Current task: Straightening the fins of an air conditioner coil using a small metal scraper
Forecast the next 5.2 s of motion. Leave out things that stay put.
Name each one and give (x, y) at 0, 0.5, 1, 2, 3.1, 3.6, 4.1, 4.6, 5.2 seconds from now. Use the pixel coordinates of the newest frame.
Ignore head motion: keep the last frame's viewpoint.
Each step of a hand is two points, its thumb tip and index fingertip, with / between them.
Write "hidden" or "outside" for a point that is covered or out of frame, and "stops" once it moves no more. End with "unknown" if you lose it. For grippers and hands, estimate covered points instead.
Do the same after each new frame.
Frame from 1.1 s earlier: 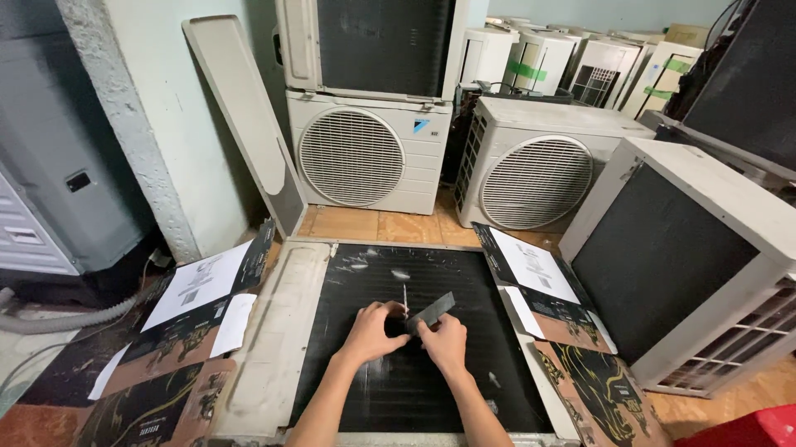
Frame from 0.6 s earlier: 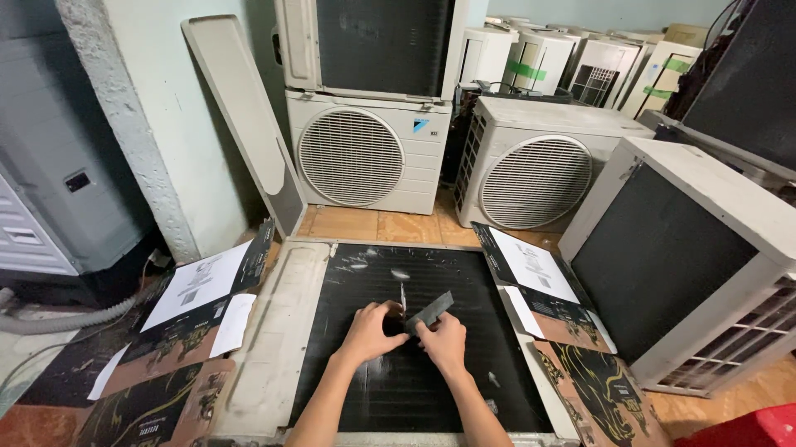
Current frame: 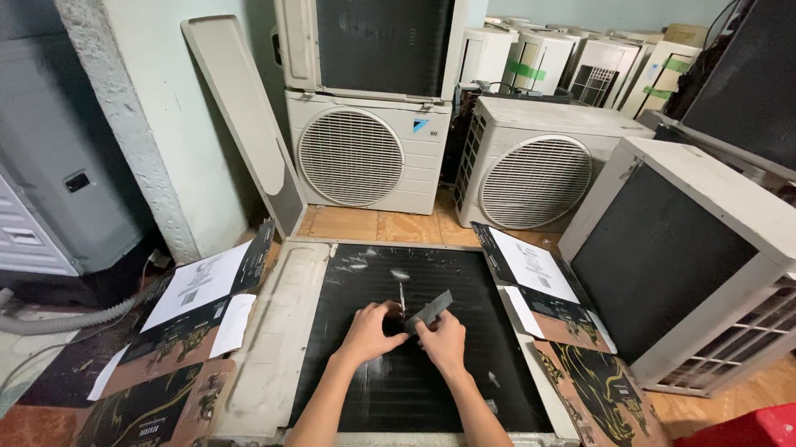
right hand: (419, 323)/(421, 324) (422, 321)/(424, 324) (420, 321)/(423, 325) (416, 320)/(418, 325) (413, 321)/(415, 327) (414, 322)/(415, 326) (413, 321)/(415, 325) (413, 323)/(415, 327) (415, 322)/(419, 302)

